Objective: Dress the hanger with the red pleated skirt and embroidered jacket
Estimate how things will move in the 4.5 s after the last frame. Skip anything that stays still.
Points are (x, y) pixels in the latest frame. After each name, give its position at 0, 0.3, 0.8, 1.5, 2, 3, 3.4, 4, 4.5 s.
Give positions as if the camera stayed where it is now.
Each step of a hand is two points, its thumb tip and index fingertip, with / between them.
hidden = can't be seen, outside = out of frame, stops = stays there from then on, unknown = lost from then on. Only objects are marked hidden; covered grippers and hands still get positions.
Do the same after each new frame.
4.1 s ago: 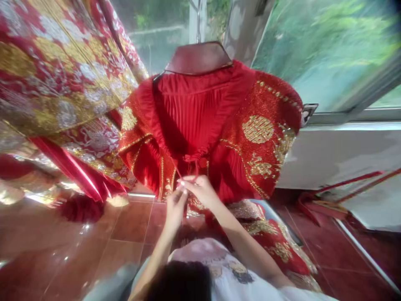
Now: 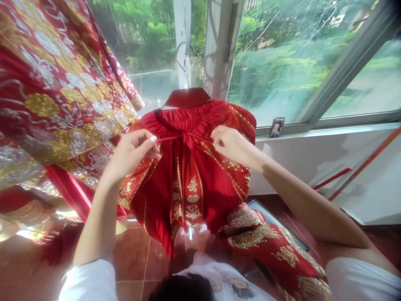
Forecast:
red pleated skirt: (190, 171) (195, 168) (200, 163) (196, 168) (195, 170) (196, 170) (195, 169) (195, 168) (194, 166)
left hand: (158, 140)/(157, 149) (180, 128)/(167, 141) (148, 107)/(134, 119) (170, 119)/(169, 120) (191, 136)/(191, 140) (175, 131)/(171, 130) (176, 132)/(166, 128) (179, 132)/(174, 126) (163, 121)/(162, 116)
right hand: (217, 143)/(216, 150) (210, 140)/(202, 137) (221, 116)/(232, 125) (200, 124)/(190, 123) (197, 132)/(188, 137) (208, 127)/(210, 125) (209, 126)/(212, 126) (194, 143)/(190, 137) (217, 120)/(215, 114)

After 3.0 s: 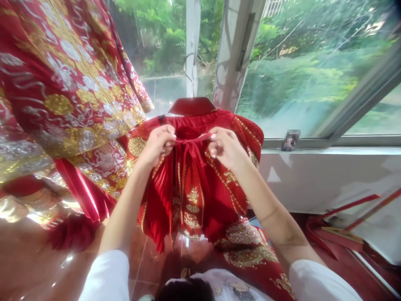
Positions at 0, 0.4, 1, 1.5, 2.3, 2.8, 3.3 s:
left hand: (176, 139)/(171, 137) (176, 141)/(167, 135) (179, 140)/(175, 134) (165, 128)/(165, 122) (156, 119)/(155, 127) (150, 118)/(149, 130) (157, 112)/(154, 122)
right hand: (210, 137)/(211, 135) (211, 136)/(214, 137) (194, 152)/(191, 145) (219, 131)/(218, 125) (251, 128)/(247, 119) (237, 116)/(237, 123) (226, 110)/(227, 118)

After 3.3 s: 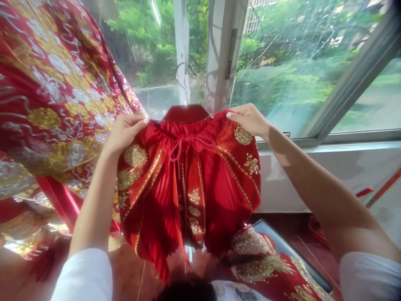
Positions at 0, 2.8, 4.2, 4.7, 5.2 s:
red pleated skirt: (189, 184) (218, 172) stops
red jacket with gold embroidery: (266, 268) (157, 274) (136, 163) (147, 182) (156, 187)
left hand: (151, 122)/(148, 131) (158, 270)/(155, 228) unknown
right hand: (221, 117)/(222, 124) (133, 246)/(164, 238) (148, 119)/(157, 132) (155, 127)/(159, 134) (166, 126)/(170, 133)

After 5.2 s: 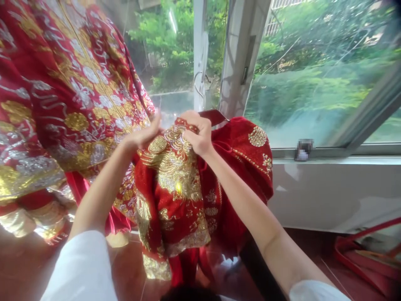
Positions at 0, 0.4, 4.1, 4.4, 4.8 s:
red pleated skirt: (238, 176) (238, 176) (238, 176) (240, 201) (234, 195)
red jacket with gold embroidery: (172, 188) (173, 186) (174, 165) (176, 162) (177, 170)
left hand: (170, 116)/(169, 133) (176, 148)/(173, 146) (237, 101)/(244, 96) (278, 135)/(257, 137) (251, 139)/(252, 133)
right hand: (182, 130)/(186, 137) (222, 99)/(218, 110) unknown

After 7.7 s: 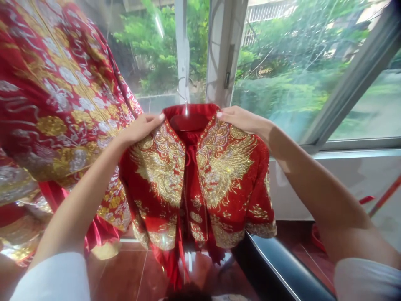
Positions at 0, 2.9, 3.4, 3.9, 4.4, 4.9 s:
red jacket with gold embroidery: (197, 176) (197, 164) (196, 164) (195, 166) stops
left hand: (164, 118)/(155, 132) (171, 241)/(172, 242) (185, 245)/(183, 247) unknown
right hand: (214, 115)/(217, 123) (219, 240)/(225, 234) (209, 240)/(210, 238) (205, 246)/(207, 238) (203, 242)/(204, 234) (202, 243)/(205, 234)

